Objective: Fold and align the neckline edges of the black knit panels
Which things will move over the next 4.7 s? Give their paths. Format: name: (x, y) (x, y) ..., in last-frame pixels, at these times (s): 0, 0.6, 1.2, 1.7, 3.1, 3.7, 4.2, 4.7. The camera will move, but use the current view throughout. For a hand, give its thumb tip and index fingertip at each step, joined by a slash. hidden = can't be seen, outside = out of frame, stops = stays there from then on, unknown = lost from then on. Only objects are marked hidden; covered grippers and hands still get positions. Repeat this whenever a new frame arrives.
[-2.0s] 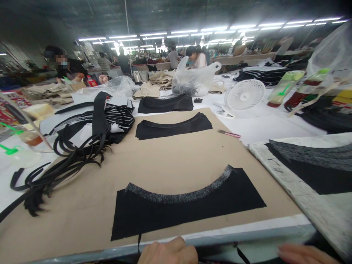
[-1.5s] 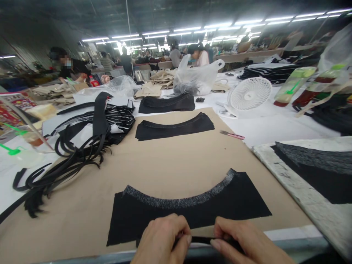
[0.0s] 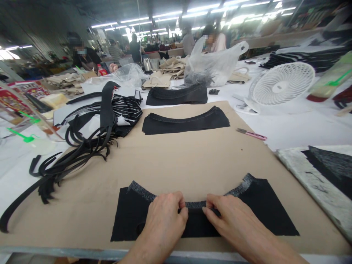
left hand: (181, 209)/(183, 215) (180, 207)/(182, 213) (180, 209)/(183, 212) (180, 206)/(182, 211) (194, 228)/(205, 215) (196, 222)/(207, 211) (199, 222)/(207, 211) (204, 221)/(214, 211)
right hand: (209, 206)/(212, 218) (208, 206)/(211, 216) (209, 206)/(212, 218) (208, 206)/(211, 217) (209, 206)/(212, 210) (237, 204)/(241, 208) (235, 201)/(240, 206) (233, 199)/(239, 203)

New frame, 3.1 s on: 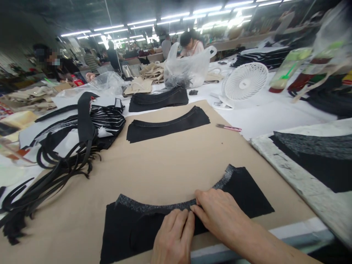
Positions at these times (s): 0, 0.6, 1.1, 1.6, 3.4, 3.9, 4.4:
narrow black fabric strip: (187, 208) (189, 210) (190, 210) (187, 208) (218, 195) (222, 192) (222, 192)
left hand: (184, 229)/(194, 214) (186, 222)/(196, 209) (190, 221)/(196, 209) (194, 219)/(202, 207) unknown
right hand: (197, 204)/(201, 207) (221, 195)/(225, 199) (220, 193)/(225, 197) (219, 192)/(224, 195) (235, 178)/(240, 178) (239, 173)/(240, 177) (246, 168)/(247, 174)

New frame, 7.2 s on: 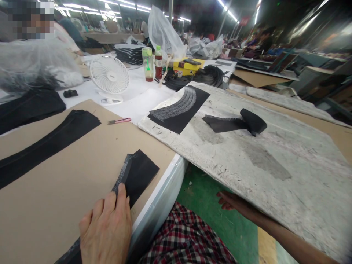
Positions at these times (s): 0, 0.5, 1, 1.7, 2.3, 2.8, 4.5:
black knit panel with gray curved neckline edge: (125, 197) (125, 197) (125, 197) (125, 197) (113, 204) (99, 215) hidden
narrow black fabric strip: (125, 180) (125, 180) (125, 180) (125, 180) hidden hidden outside
left hand: (122, 202)/(120, 185) (121, 202)/(121, 185) (121, 202)/(121, 184) (119, 187)/(122, 178) (130, 172)/(124, 168) (104, 175)/(108, 169) outside

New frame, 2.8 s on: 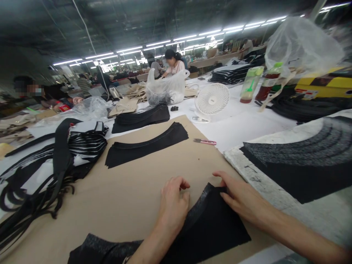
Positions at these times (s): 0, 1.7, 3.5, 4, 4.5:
black knit panel with gray curved neckline edge: (179, 246) outside stops
narrow black fabric strip: hidden (130, 251) (134, 257) (132, 259) (102, 255)
left hand: (184, 197)/(188, 193) (79, 257)/outside (87, 255)/(92, 248) (82, 256)/(92, 251) (85, 254)/(86, 248)
right hand: (225, 191)/(212, 174) (157, 252)/(136, 255) unknown

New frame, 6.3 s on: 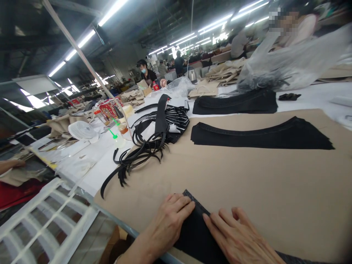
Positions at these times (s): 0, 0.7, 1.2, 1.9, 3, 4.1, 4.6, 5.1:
black knit panel with gray curved neckline edge: (219, 254) (271, 260) (266, 261) (259, 256) (251, 250) (251, 247) (276, 263) outside
left hand: (184, 211)/(197, 205) (188, 204)/(197, 199) (186, 200)/(192, 203) (185, 197)/(191, 203) (174, 204)/(186, 201) (171, 206)/(183, 201) (187, 210)/(196, 206) (190, 208)/(205, 215)
right hand: (225, 232)/(208, 220) (203, 213)/(198, 202) (200, 210)/(196, 207) (204, 213)/(193, 210) (201, 213)/(187, 204) (197, 214)/(181, 191) (204, 218)/(199, 208) (209, 218)/(205, 215)

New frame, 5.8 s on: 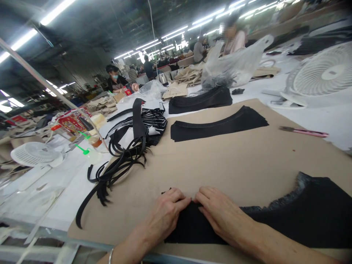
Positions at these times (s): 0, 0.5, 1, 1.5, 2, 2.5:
black knit panel with gray curved neckline edge: (252, 220) (259, 220) (264, 220) (265, 221) (267, 223) (250, 239)
left hand: (183, 204)/(194, 203) (182, 208)/(197, 203) (185, 212)/(198, 205) (195, 209)/(210, 203) (195, 222)/(209, 207) (205, 213)/(212, 203)
right hand: (205, 206)/(197, 209) (212, 208)/(206, 215) (217, 211)/(212, 216) (217, 210)/(210, 210) (220, 212)/(212, 216) (227, 218)/(222, 210)

